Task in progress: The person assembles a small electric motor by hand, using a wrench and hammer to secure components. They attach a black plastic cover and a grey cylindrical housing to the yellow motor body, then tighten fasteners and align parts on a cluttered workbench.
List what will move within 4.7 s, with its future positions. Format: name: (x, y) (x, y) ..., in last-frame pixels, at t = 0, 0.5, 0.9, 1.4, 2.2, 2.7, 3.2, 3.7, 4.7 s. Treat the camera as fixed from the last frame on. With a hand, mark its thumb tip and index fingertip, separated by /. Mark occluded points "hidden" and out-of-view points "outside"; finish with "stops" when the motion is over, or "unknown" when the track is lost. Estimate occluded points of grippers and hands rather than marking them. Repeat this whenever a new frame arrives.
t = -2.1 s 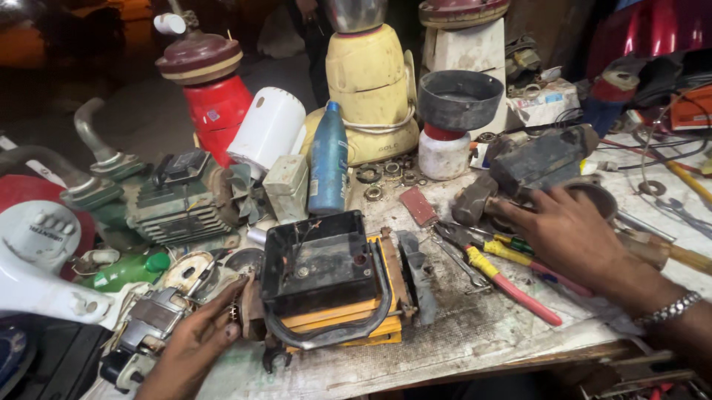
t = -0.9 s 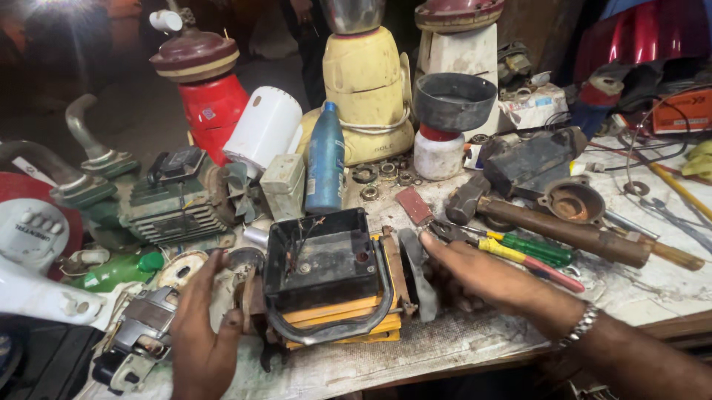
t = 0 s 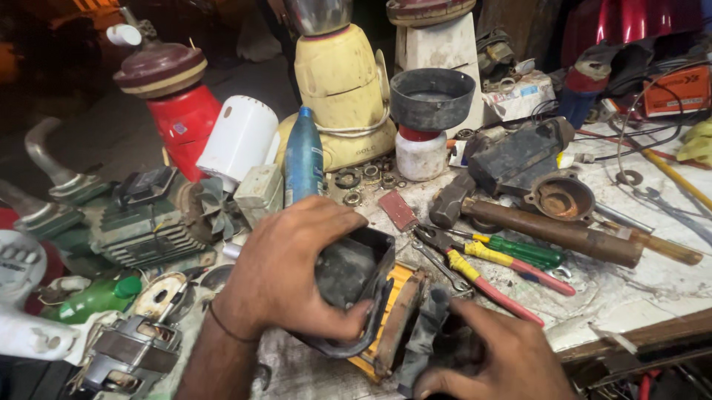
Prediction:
yellow electric motor with black terminal box: (362, 300) (349, 301) (350, 292) (343, 294) (360, 291) (346, 272) (348, 267) (336, 262) (336, 262)
grey round fan cover: (432, 99) (432, 99) (432, 99) (432, 99) (432, 99) (427, 98) (462, 89) (482, 302) (380, 369)
left hand: (357, 308)/(354, 222) (343, 302)/(344, 221) (361, 267)/(347, 221) (359, 254)/(349, 220) (379, 261)/(302, 213) (355, 264)/(319, 200) (356, 257)/(320, 205) (336, 335)/(262, 255) outside/(330, 326)
right hand: (427, 382)/(448, 301) (437, 315)/(458, 313) (427, 335)/(449, 318) (437, 371)/(442, 299) (508, 304)/(518, 262) (450, 165)/(459, 96) (482, 128)/(526, 104) (539, 307)/(510, 212) (466, 378)/(435, 278)

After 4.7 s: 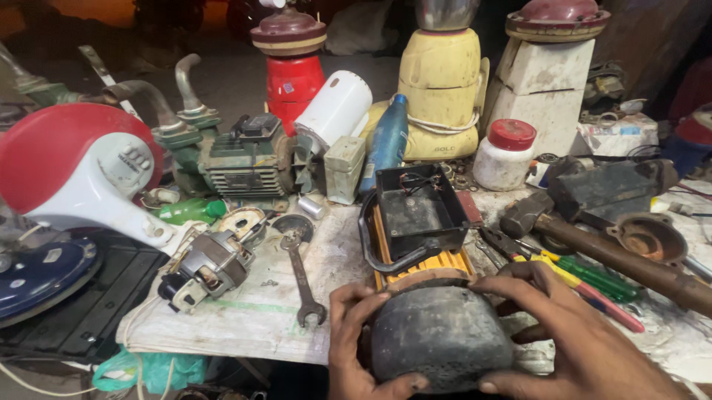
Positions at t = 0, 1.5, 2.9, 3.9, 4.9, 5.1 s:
grey round fan cover: (439, 337) (467, 353) (439, 311) (435, 319) (437, 320) (442, 315)
left hand: (416, 380)/(379, 297) outside/(381, 319) (408, 359)/(372, 288) (390, 366)/(360, 296) (392, 367)/(361, 296) (401, 364)/(365, 296)
right hand: (500, 386)/(490, 285) outside/(506, 299) (476, 366)/(480, 283) (478, 371)/(481, 292) (481, 368)/(471, 283) (479, 358)/(472, 270)

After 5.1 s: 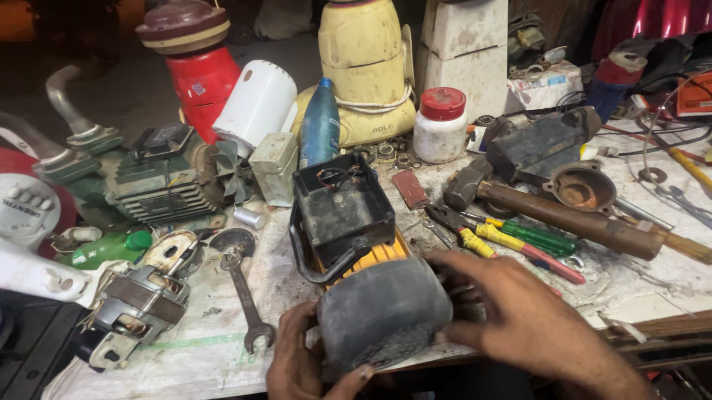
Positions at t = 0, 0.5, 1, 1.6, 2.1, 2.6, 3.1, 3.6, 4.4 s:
yellow electric motor with black terminal box: (347, 226) (372, 231) (378, 233) (363, 232) stops
grey round fan cover: (384, 313) (453, 279) (477, 282) (483, 283) (470, 279) (465, 277) (469, 277) (461, 276) (467, 275)
left hand: (366, 361)/(322, 298) (476, 333)/(406, 299) (514, 345)/(435, 296) (510, 335)/(445, 304) (501, 342)/(432, 291) (497, 340)/(431, 286) (497, 341)/(433, 288) (496, 338)/(430, 285) (501, 342)/(435, 286)
right hand: (440, 339)/(422, 250) (526, 273)/(481, 206) (559, 267)/(505, 199) (555, 270)/(503, 204) (552, 265)/(500, 202) (547, 267)/(501, 200) (549, 267)/(502, 201) (537, 262)/(488, 196) (539, 263)/(497, 197)

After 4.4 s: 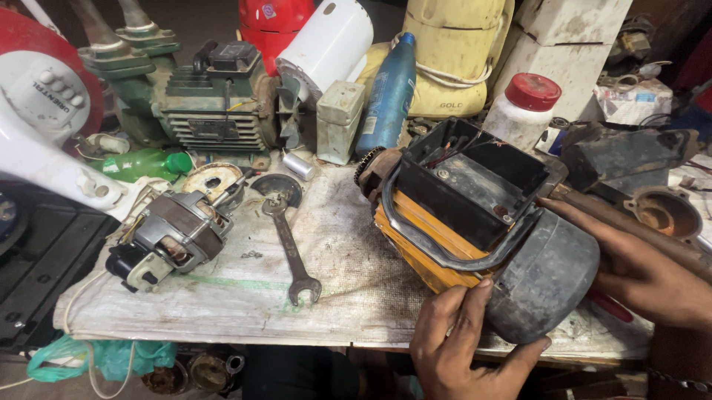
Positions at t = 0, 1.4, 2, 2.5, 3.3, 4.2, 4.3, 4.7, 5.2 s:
grey round fan cover: (543, 276) (564, 275) stops
amber-handled screwdriver: hidden hidden hidden outside outside (699, 251) (696, 257) (658, 278) (552, 302)
small metal screw: hidden hidden hidden (474, 295) (484, 295) (489, 290) (486, 288) (492, 290) (491, 282)
left hand: (543, 349)/(488, 279) (250, 239)/(252, 222) (462, 317)/(470, 304) (466, 299)/(471, 275) (483, 294)/(485, 270) (485, 290)/(488, 273) (485, 287)/(490, 271) (484, 292)/(493, 272) (480, 289)/(476, 226)
right hand: (576, 279)/(551, 204) (596, 235)/(586, 218) (690, 245)/(690, 222) (698, 265)/(701, 251) (680, 249)/(670, 239) (702, 261)/(661, 247) (706, 267)/(659, 252) outside/(649, 273) (616, 290)/(560, 277)

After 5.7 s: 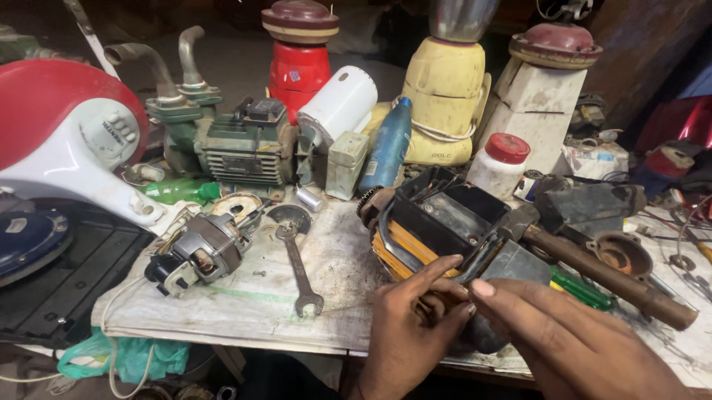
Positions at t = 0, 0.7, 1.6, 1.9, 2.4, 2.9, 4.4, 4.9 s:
yellow electric motor with black terminal box: (437, 231) (437, 231) (437, 231) (437, 231) (437, 231) (440, 242) (383, 228) (414, 263)
grey round fan cover: (513, 278) (513, 278) (513, 278) (513, 278) (513, 278) (513, 278) (517, 248) (508, 246)
amber-handled screwdriver: (506, 320) (458, 329) (444, 345) (527, 317) (537, 386) (567, 370) (537, 293) (513, 296)
left hand: (467, 311)/(459, 254) (459, 305)/(457, 256) (462, 313)/(455, 258) (463, 310)/(453, 264) (446, 318)/(429, 268) (417, 258)/(417, 183) (478, 281)/(531, 208) (457, 270)/(512, 225)
right hand: (514, 343)/(487, 287) (471, 372)/(431, 330) (469, 361)/(430, 346) (518, 323)/(507, 276) (519, 352)/(511, 319) (535, 356)/(539, 340) (496, 282)/(526, 246) (470, 284)/(517, 249)

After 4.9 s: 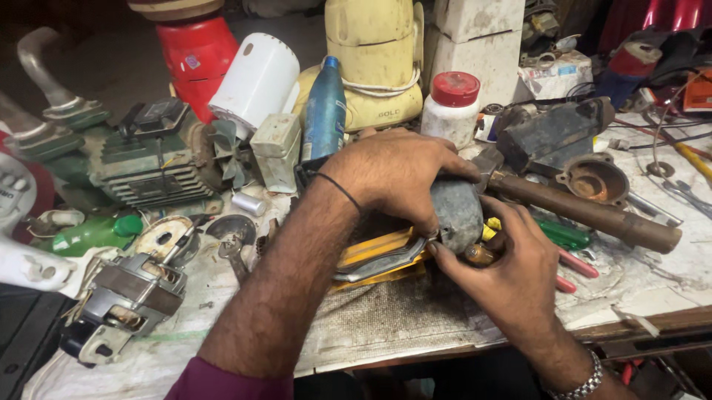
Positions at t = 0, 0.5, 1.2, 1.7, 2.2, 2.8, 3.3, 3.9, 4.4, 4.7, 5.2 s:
amber-handled screwdriver: (485, 252) (483, 253) (486, 251) (485, 252) (485, 251) (498, 253) (491, 259) (481, 254) (479, 259) (477, 264) (470, 260)
left hand: (420, 240)/(471, 174) (428, 229)/(473, 173) (428, 231)/(477, 178) (427, 226)/(472, 178) (428, 227)/(472, 178) (427, 226)/(471, 178) (434, 227)/(476, 181) (433, 221)/(477, 177) stops
right hand: (439, 249)/(480, 199) (439, 250)/(480, 199) (436, 251)/(480, 198) (436, 251)/(479, 200) (437, 249)/(478, 199) (453, 244)/(487, 195) (462, 245)/(465, 226) (455, 239)/(461, 219) stops

